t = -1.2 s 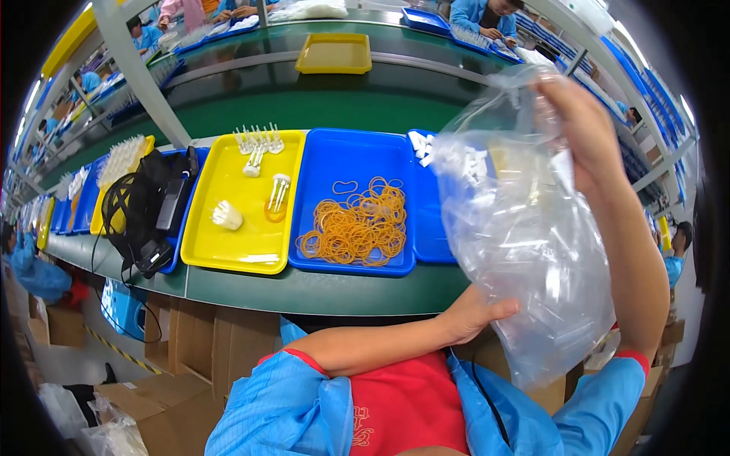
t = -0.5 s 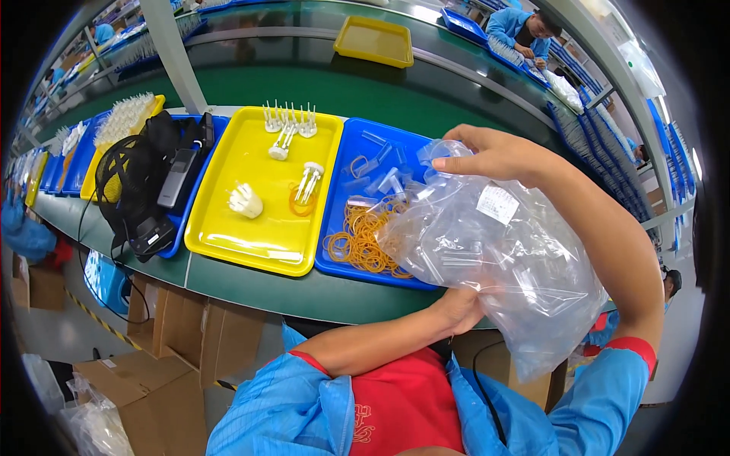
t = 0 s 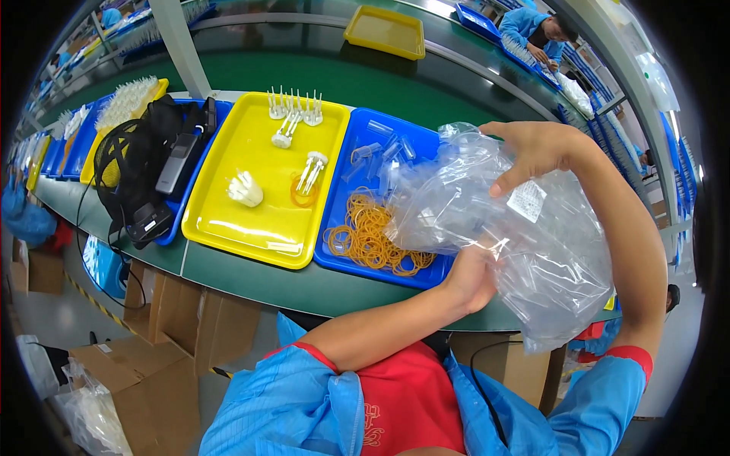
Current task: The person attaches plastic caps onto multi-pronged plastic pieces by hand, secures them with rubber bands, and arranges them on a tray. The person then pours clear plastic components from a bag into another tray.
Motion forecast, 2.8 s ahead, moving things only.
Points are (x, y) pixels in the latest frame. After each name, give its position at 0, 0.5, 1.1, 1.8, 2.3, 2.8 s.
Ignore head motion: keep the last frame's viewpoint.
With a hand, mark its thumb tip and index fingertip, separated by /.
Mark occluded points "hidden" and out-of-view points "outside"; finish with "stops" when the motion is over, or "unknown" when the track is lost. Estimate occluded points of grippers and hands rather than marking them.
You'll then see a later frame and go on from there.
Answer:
clear plastic bag of components: (513, 228) (524, 223) (529, 236) (534, 249) (550, 243) (552, 247)
left hand: (501, 252)/(520, 230) (506, 222)/(523, 221) (512, 251)/(523, 244) (401, 165)/(401, 154) (332, 88)/(329, 88) (374, 101)/(367, 98)
right hand: (497, 203)/(487, 137) (504, 147)/(503, 119) (536, 143)/(526, 145) (558, 161)/(543, 170) (565, 166)/(548, 178) (584, 191)/(568, 193)

